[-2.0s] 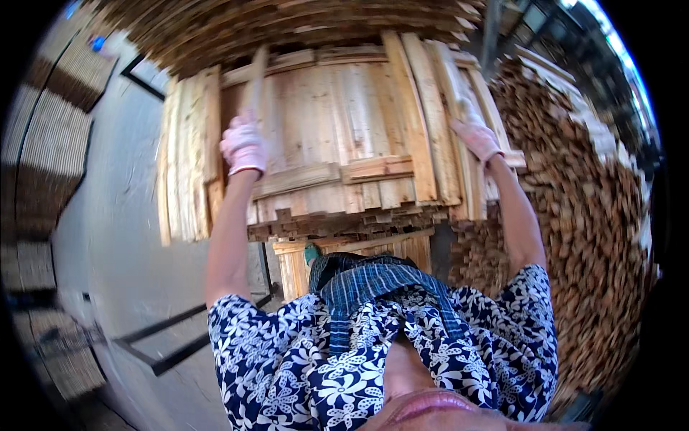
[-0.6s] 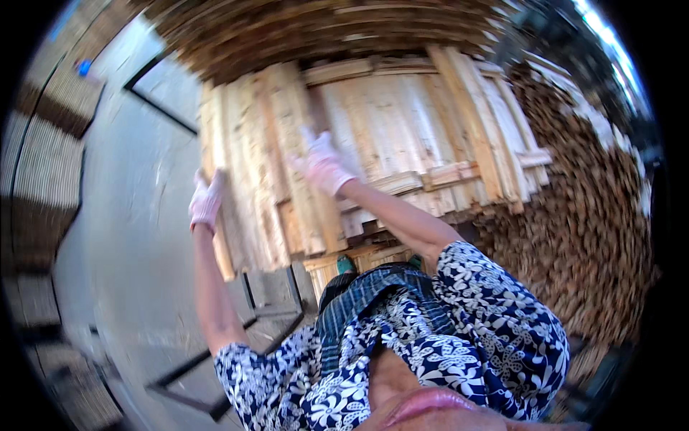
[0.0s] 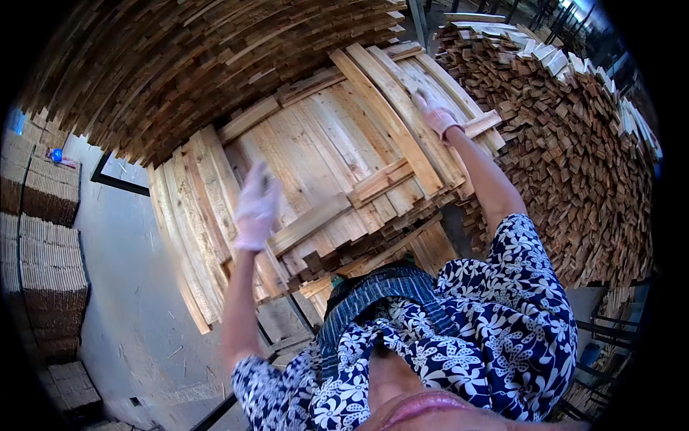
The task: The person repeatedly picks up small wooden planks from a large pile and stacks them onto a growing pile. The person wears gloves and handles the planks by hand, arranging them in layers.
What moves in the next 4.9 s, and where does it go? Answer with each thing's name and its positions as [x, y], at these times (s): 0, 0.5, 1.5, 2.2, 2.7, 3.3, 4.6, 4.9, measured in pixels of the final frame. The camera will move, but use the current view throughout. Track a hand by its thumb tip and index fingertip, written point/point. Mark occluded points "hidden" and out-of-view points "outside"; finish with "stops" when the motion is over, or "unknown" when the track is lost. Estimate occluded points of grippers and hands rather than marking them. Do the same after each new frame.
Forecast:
tan wooden plank: [390, 116] [367, 124] [276, 150] [248, 191] [248, 191] [248, 191] hidden hidden
pair of wooden planks: [425, 108] [442, 84] [388, 103] [273, 169] [266, 174] [283, 174] stops
left hand: [276, 180]/[262, 162] [377, 111]/[345, 104] [290, 163]/[258, 145] [216, 204]/[198, 189] [166, 277]/[163, 272] [185, 251]/[153, 234] unknown
right hand: [411, 99]/[418, 89] [430, 78]/[427, 66] [369, 109]/[366, 76] [261, 167]/[266, 125] [260, 162]/[257, 128] [307, 166]/[283, 144] unknown

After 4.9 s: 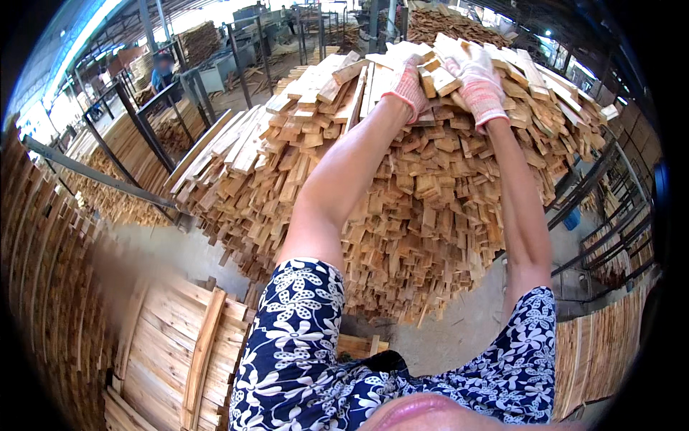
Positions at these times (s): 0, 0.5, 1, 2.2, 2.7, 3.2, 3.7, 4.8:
large bundle of wooden planks: [439, 65] [417, 122] [421, 133] [255, 320] [181, 305] [182, 281] [145, 323] [175, 292]
thin whitish wooden slats: hidden hidden hidden hidden hidden [115, 371] [119, 388] [106, 363]
wide pale wooden planks: hidden hidden hidden hidden hidden [144, 347] [140, 359] [136, 328]
left hand: [424, 56]/[437, 62] [409, 130]/[417, 123] [392, 113]/[410, 116] [273, 358]/[199, 321] [185, 331]/[153, 335] [130, 391]/[109, 379] [126, 401]/[109, 391] [133, 326]/[121, 316]
right hand: [447, 67]/[453, 56] [444, 147]/[442, 127] [461, 107]/[446, 111] [264, 265]/[241, 256] [179, 303]/[182, 256] [180, 274]/[191, 244] [106, 357]/[110, 332] [161, 266]/[173, 240]

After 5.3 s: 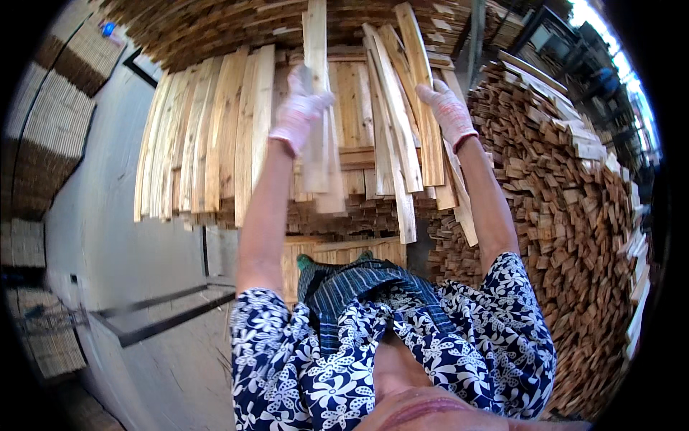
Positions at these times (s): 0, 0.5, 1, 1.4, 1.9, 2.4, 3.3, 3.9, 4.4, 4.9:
thin whitish wooden slats: [262, 119] [206, 143] [195, 145] [199, 146] [204, 136] [205, 146] [207, 141] [199, 145] stops
wide pale wooden planks: [317, 102] [262, 130] [262, 130] [262, 130] [262, 130] [262, 130] hidden hidden hidden hidden
brownish wooden plank: [423, 92] [294, 102] [298, 114] [297, 121] [282, 126] [282, 126] [282, 126] [282, 126] hidden hidden
light wooden plank: hidden hidden hidden hidden [353, 111] [377, 137] [285, 118] stops
left hand: [330, 101]/[299, 70] [216, 149]/[201, 127] [201, 161]/[193, 141] [206, 155]/[193, 147] [212, 141]/[204, 118] [213, 144]/[204, 124] [215, 142]/[207, 124] [258, 155]/[255, 132] [327, 178]/[327, 153] [381, 121]/[365, 95]
right hand: [416, 86]/[421, 82] [294, 105]/[302, 98] [293, 112]/[308, 101] [285, 118]/[311, 109] [349, 97]/[363, 79] [394, 140]/[412, 117] [307, 109]/[310, 99] [462, 153]/[462, 130] [462, 165]/[454, 141] [408, 116]/[412, 95]

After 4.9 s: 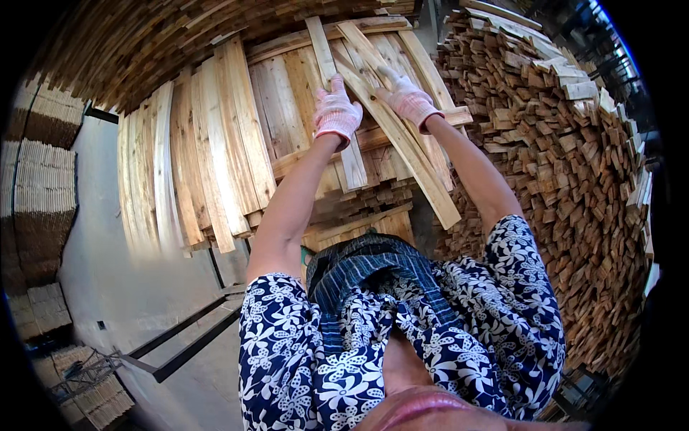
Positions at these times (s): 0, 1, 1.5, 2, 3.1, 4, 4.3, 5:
thin whitish wooden slats: [164, 167] [164, 167] [186, 145] [155, 256] [264, 287] [241, 243] [279, 251] [174, 240]
curved wooden slats: [404, 119] [309, 104] [330, 91] [196, 129] [136, 75] [255, 40] stops
left hand: [354, 102]/[331, 77] [231, 136]/[214, 119] [193, 138]/[174, 127] [124, 246]/[136, 241] [271, 282]/[281, 267] [247, 232]/[255, 220] [261, 238]/[273, 233] [207, 220]/[212, 221]
right hand: [384, 91]/[383, 68] [297, 89]/[295, 58] [307, 78]/[311, 43] [229, 128]/[200, 116] [159, 76]/[131, 76] [332, 82]/[320, 65] [313, 94]/[310, 75] [268, 202]/[238, 187]

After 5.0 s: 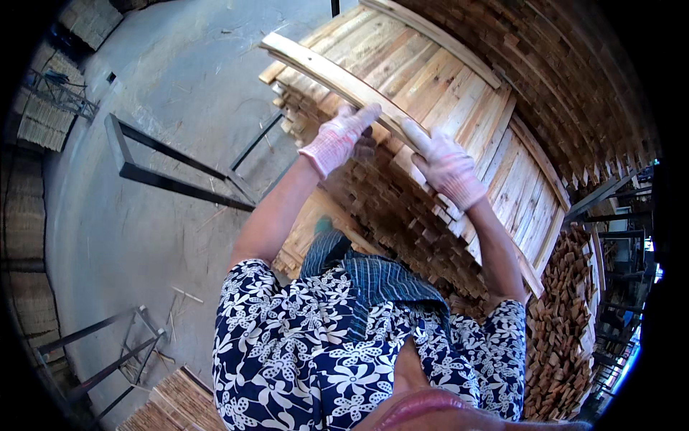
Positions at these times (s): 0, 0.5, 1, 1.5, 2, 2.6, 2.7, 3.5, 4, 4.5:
thin whitish wooden slats: [347, 88] [375, 111] [272, 88] stops
small bundle of wooden planks: hidden hidden hidden [604, 388] [599, 387] [596, 373] [589, 363] [581, 308] [537, 208] [438, 113]
left hand: [383, 116]/[371, 118] [406, 149]/[426, 123] [459, 250]/[476, 228] [552, 351]/[566, 350] [606, 382]/[598, 398] [597, 382]/[594, 386] [587, 374]/[586, 375] [562, 294]/[580, 284] [519, 220]/[520, 194] [412, 123]/[398, 101]
right hand: [419, 165]/[414, 131] [445, 177]/[438, 151] [499, 228]/[507, 212] unknown

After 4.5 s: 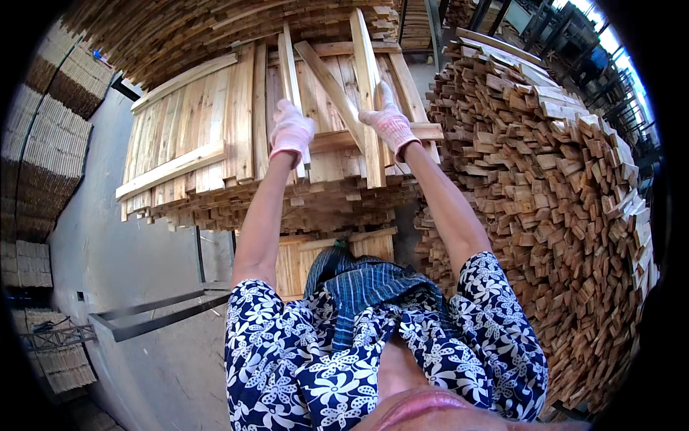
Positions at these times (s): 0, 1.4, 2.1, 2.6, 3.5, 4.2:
small bundle of wooden planks: [334, 97] [300, 101] [277, 104] [281, 110] [271, 64] hidden
left hand: [314, 124]/[288, 110] [275, 117]/[267, 100] [274, 104]/[269, 104] [283, 108]/[266, 102] [372, 55]/[379, 45] [574, 126]/[576, 112]
right hand: [362, 118]/[385, 86] [340, 107]/[345, 83] [279, 104]/[281, 91] [295, 110]/[304, 110] [411, 153]/[401, 129] [596, 176]/[619, 160]

